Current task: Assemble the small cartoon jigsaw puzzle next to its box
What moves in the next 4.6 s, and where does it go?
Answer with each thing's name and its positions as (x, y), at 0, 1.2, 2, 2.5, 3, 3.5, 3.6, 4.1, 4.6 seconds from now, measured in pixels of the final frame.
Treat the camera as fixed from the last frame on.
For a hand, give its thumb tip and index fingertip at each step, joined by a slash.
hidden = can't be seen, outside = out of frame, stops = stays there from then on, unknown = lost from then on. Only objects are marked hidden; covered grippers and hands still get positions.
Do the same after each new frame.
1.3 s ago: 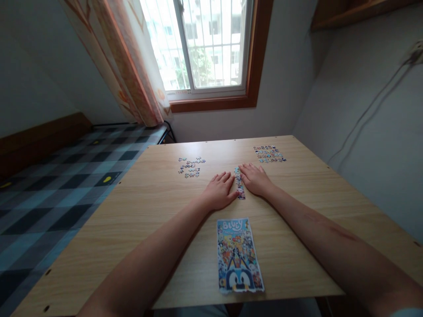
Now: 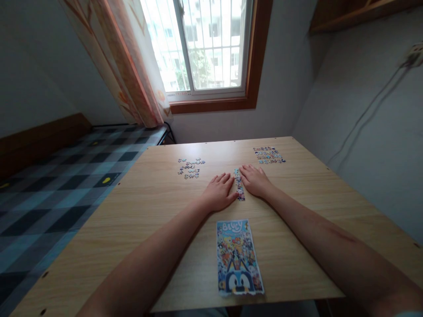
light blue jigsaw piece: (192, 172) (192, 172) (192, 172) (192, 172) hidden hidden hidden (188, 171) (182, 163)
left hand: (239, 194)/(235, 178) (239, 195)/(234, 179) (238, 195)/(235, 179) (234, 194)/(236, 184) (186, 166)/(188, 167) (188, 171)/(190, 172) (188, 172)/(190, 172) (186, 172)/(189, 172) (182, 163)/(183, 164)

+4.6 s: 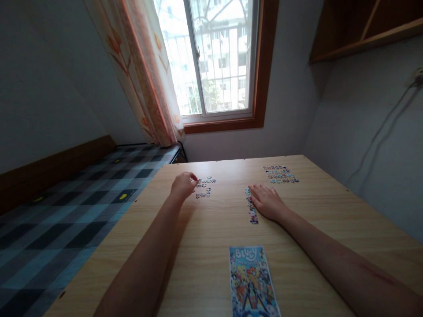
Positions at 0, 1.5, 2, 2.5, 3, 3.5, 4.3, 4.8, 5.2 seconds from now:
light blue jigsaw piece: (196, 181) (241, 185) (242, 187) stops
left hand: (196, 181)/(196, 182) (239, 184)/(241, 184) (241, 187)/(242, 187) (240, 187)/(241, 187) (243, 187)/(244, 188) (243, 188)/(244, 188) (239, 187)/(241, 188) (238, 186)/(241, 187) (222, 176)/(225, 176)

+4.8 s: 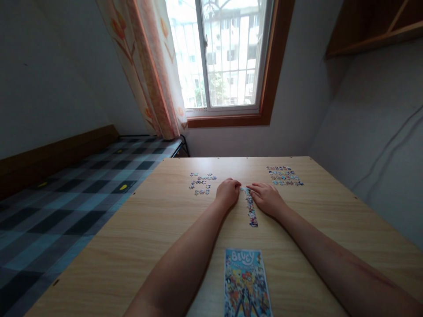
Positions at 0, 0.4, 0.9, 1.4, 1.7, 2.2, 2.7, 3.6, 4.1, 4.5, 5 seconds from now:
light blue jigsaw piece: (209, 179) hidden hidden hidden (209, 177) (209, 176) (211, 176) (238, 188) stops
left hand: (239, 185)/(241, 186) (223, 174)/(226, 174) (208, 178)/(209, 176) (209, 177)/(209, 176) (209, 178)/(209, 176) (209, 178)/(210, 176) (211, 176)/(214, 176) (237, 187)/(238, 186) stops

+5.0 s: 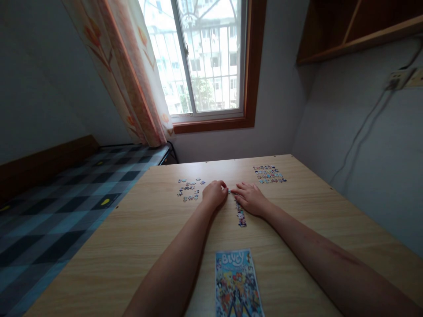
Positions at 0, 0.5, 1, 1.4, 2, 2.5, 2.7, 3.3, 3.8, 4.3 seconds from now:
left hand: (227, 188)/(226, 188) (226, 188)/(225, 190) (228, 191)/(228, 190) (227, 191)/(227, 190) (227, 189)/(227, 190) (228, 189)/(228, 190) (223, 180)/(225, 186) (190, 182)/(191, 180) (192, 184)/(193, 183) (193, 184)/(194, 184)

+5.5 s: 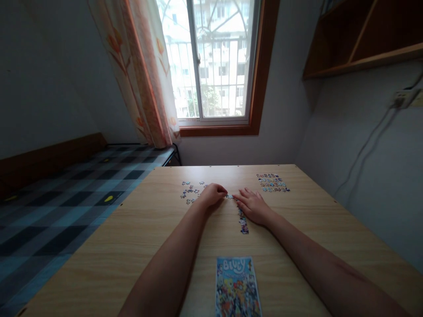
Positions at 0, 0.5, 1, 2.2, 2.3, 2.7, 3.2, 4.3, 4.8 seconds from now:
left hand: (225, 195)/(228, 195) (225, 195)/(227, 195) (225, 192)/(226, 192) (227, 197)/(229, 196) (227, 197)/(229, 196) (225, 189)/(226, 191) (222, 185)/(221, 193) (215, 192)/(213, 204) (212, 191)/(208, 204)

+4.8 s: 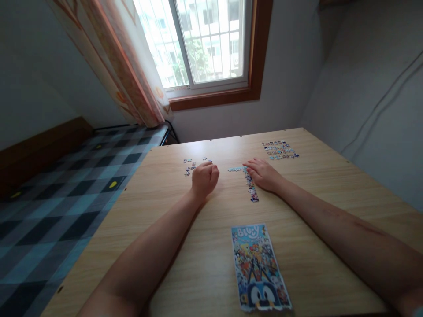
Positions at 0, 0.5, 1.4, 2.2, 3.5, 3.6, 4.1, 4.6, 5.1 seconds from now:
blue patterned jigsaw piece: hidden (203, 179) (203, 179) (203, 179) (203, 179) (203, 177) (209, 178) (216, 185) (216, 185)
left hand: (215, 166)/(213, 180) (162, 158)/(167, 160) (164, 158)/(166, 167) (170, 159)/(170, 168) (199, 175)/(202, 176) (199, 177)/(203, 177) (210, 180)/(211, 181) (200, 160)/(201, 162) (167, 165)/(169, 163)

